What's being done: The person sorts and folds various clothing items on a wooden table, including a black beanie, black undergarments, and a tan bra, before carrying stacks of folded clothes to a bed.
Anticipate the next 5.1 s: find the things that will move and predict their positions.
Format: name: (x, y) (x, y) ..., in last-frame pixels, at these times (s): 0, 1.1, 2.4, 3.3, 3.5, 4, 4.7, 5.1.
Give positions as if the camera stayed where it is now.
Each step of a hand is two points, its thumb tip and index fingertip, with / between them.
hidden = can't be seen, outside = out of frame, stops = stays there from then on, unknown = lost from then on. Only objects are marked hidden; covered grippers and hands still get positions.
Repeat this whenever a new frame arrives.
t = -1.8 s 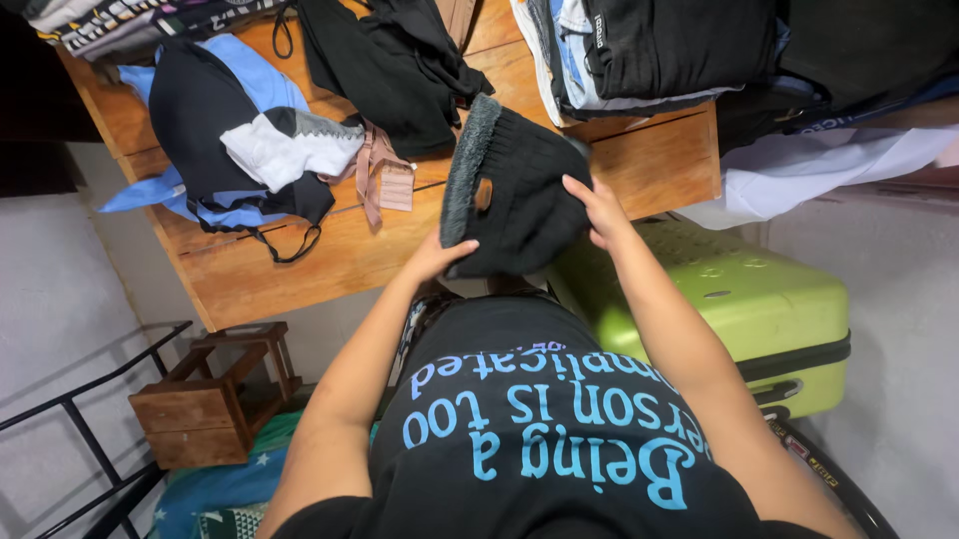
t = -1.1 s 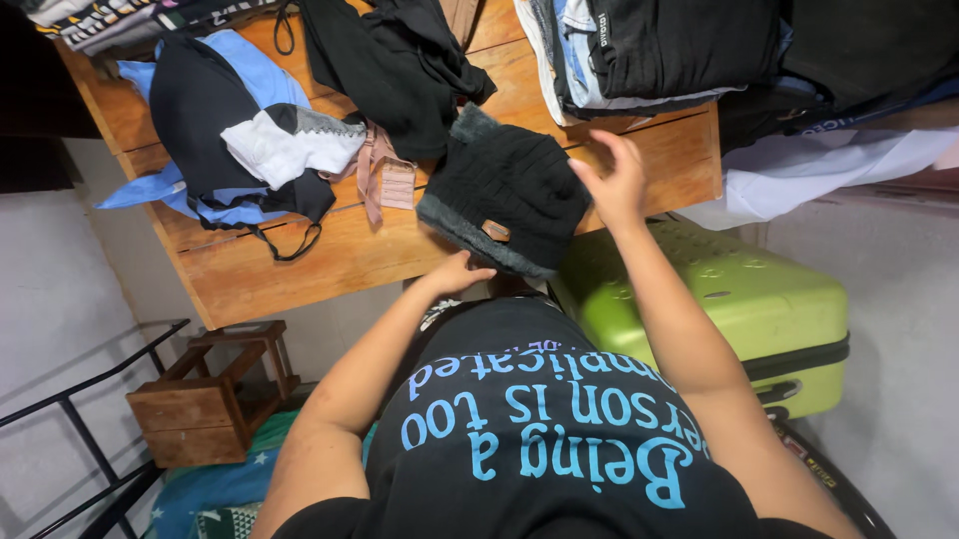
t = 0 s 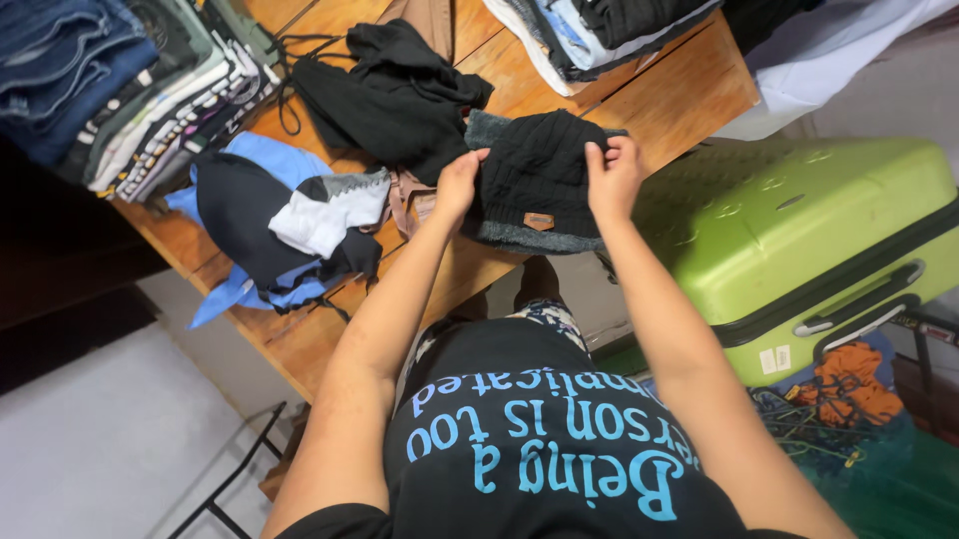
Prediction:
black knit beanie with gray fleece trim: (539, 180) (555, 194) (539, 176) (660, 45) outside outside outside outside
left hand: (476, 153)/(491, 153) (498, 145)/(488, 134) (484, 198)/(458, 170) (551, 136)/(558, 69) outside outside outside (582, 62)/(561, 2)
right hand: (590, 146)/(609, 144) (631, 209)/(650, 179) (582, 208)/(625, 187) (754, 112)/(787, 11) outside outside outside outside

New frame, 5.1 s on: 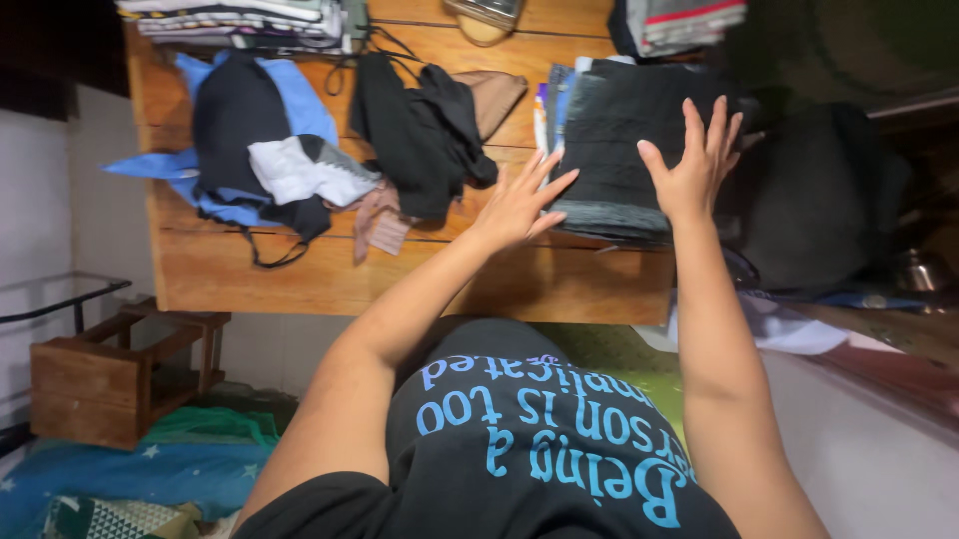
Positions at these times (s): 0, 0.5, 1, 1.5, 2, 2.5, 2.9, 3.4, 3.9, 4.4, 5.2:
black padded bra: (240, 135) (240, 135) (249, 125) (265, 155) (231, 200) (255, 209) (253, 184) (230, 131) (240, 133) (181, 115) (208, 113)
white and gray socks: (310, 171) (310, 171) (306, 175) (391, 213) (292, 242) stops
left hand: (561, 218)/(572, 172) (270, 198)/(253, 162) (252, 129)/(206, 82) (259, 123)/(245, 108) (212, 187)/(208, 175) (220, 173)/(237, 184) (202, 142)/(207, 112) (216, 161)/(243, 154) (161, 164)/(181, 139) (70, 104)/(144, 79) (156, 129)/(227, 102)
right hand: (638, 148)/(685, 103) (403, 211)/(392, 178) (343, 192)/(348, 179) (422, 223)/(430, 194) (249, 200)/(263, 184) (269, 166)/(280, 151) (285, 197)/(286, 189) (209, 223)/(185, 188) (260, 217)/(270, 186) (236, 235)/(265, 197) (247, 188)/(234, 172)

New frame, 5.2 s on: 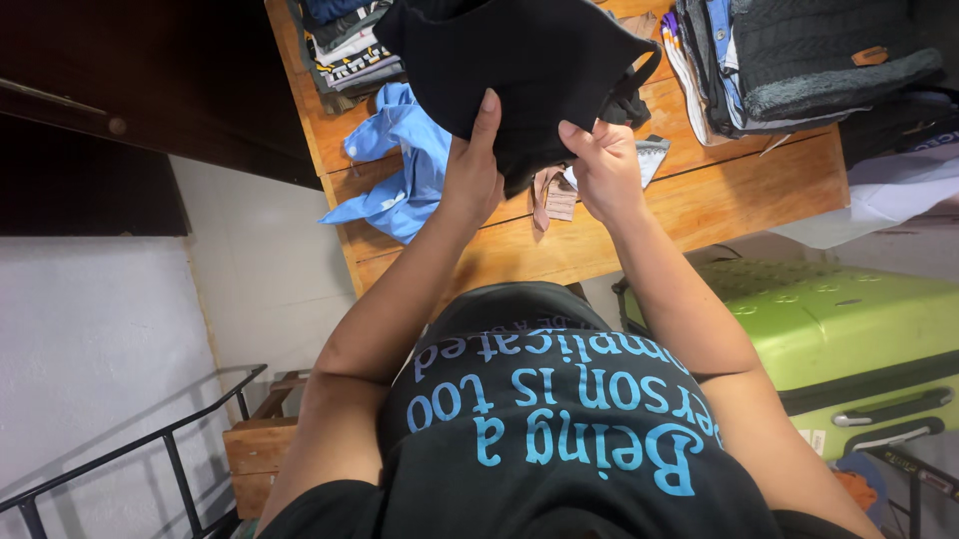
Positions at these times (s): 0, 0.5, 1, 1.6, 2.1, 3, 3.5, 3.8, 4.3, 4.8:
black padded bra: (517, 75) (534, 69) (538, 65) (523, 51) (451, 70) (530, 202) (541, 205) (524, 193) (490, 162) (487, 140)
left hand: (487, 98)/(495, 79) (482, 64)/(467, 29) (522, 92)/(522, 84) (499, 46)/(507, 21) (443, 92)/(419, 69) (498, 140)/(523, 152) (506, 161)/(514, 161) (487, 152)/(499, 150) (459, 134)/(453, 117) (452, 110)/(449, 93)
right hand: (568, 126)/(551, 117) (567, 135)/(561, 121) (553, 152)/(569, 117) (541, 181)/(524, 157) (601, 158)/(600, 137) (523, 152)/(511, 130) (553, 154)/(554, 109) (602, 157)/(564, 169) (590, 185)/(590, 179) (564, 192)/(569, 180)

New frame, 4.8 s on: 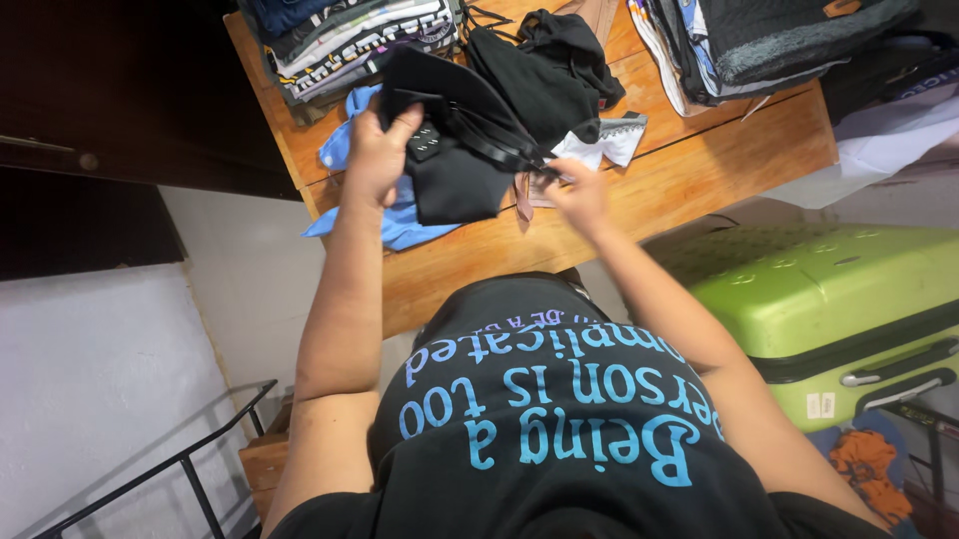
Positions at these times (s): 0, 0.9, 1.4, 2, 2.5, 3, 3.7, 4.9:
black padded bra: (457, 135) (462, 152) (457, 156) (493, 231) (501, 233) stops
left hand: (416, 108)/(412, 91) (421, 129)/(416, 108) (414, 132)/(412, 117) (466, 227)/(456, 213) (479, 235)/(447, 201) (518, 215)/(516, 213) (493, 207)/(493, 199) (487, 219)/(480, 214)
right hand: (542, 180)/(546, 166) (596, 151)/(587, 148) (668, 93)/(665, 100) (580, 177)/(583, 182) (571, 187)/(577, 187) (576, 193)/(582, 185) (513, 203)/(515, 196) (503, 208)/(506, 198)

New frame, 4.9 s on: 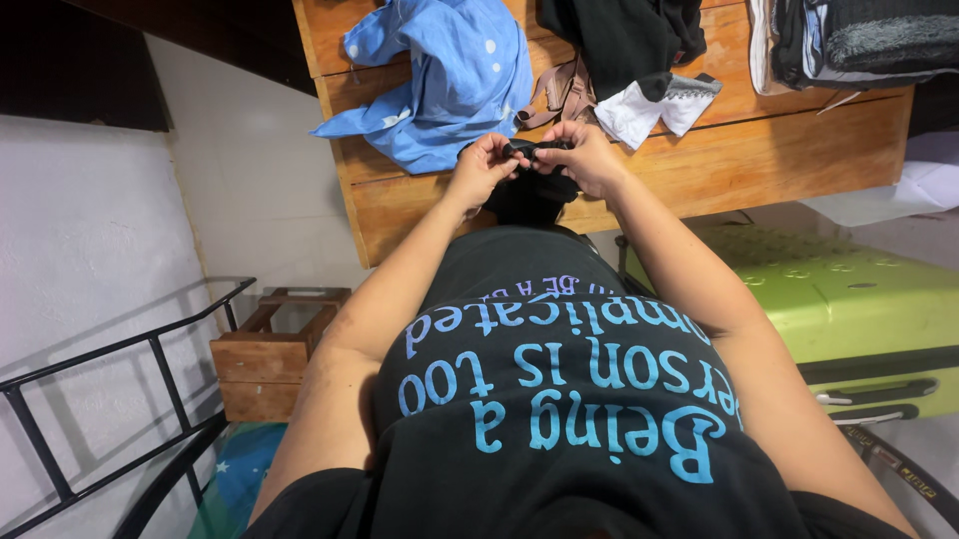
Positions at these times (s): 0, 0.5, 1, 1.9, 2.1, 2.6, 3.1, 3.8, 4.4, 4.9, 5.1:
black padded bra: (527, 184) (527, 188) (531, 179) (524, 182) (517, 182) (605, 177) (942, 316) outside outside (904, 374) (906, 348)
left hand: (517, 162)/(510, 154) (514, 172)/(527, 159) (511, 173)/(523, 129) (492, 181)/(470, 134) (490, 183)/(456, 159) (586, 173)/(587, 150) outside (898, 351)/outside (821, 349)/(872, 352) (870, 301)/(881, 321) (865, 316)/(850, 293)
right hand: (539, 154)/(544, 143) (543, 160)/(544, 145) (625, 145)/(618, 126) (654, 160)/(648, 142) (654, 186)/(656, 166) (711, 246)/(720, 220) (958, 292)/outside outside outside (927, 420)/(919, 401) (858, 417)/(865, 407)

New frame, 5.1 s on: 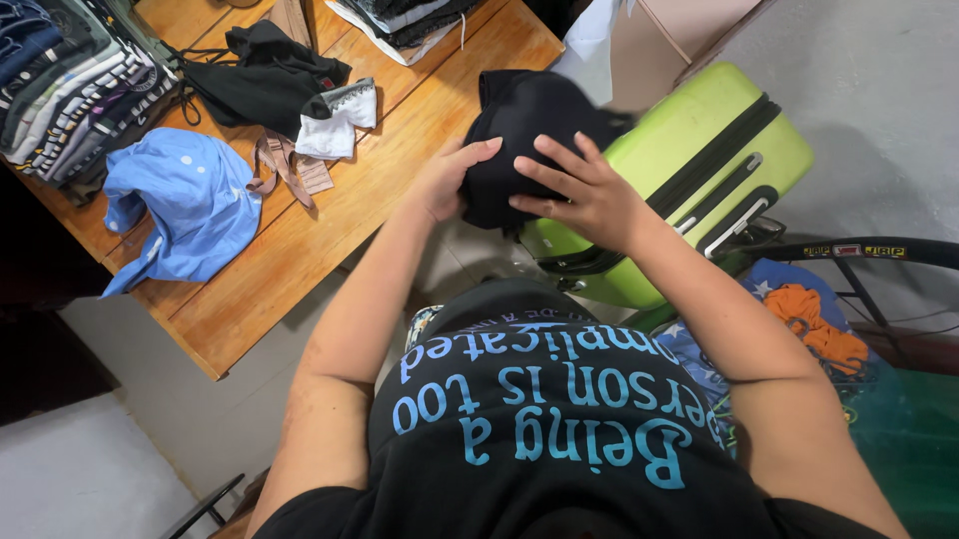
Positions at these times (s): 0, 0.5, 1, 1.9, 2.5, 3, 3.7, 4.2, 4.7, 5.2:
black padded bra: (532, 142) (539, 210) (541, 142) (530, 217) (528, 220) (471, 223) (314, 119) (281, 114) (326, 69) outside
left hand: (491, 143)/(504, 139) (525, 200)/(540, 172) (501, 158)/(508, 152) (527, 207)/(517, 160) (486, 172)/(493, 176) (467, 188)/(478, 170) (274, 86)/(270, 62) (280, 131)/(249, 90) (293, 76)/(274, 51) outside
right hand: (550, 217)/(517, 202) (567, 220)/(556, 182) (550, 185)/(524, 173) (527, 178)/(527, 161) (515, 182)/(495, 167) (506, 145)/(489, 129) (422, 118)/(425, 128) (284, 168)/(258, 113) (338, 90)/(339, 78) outside

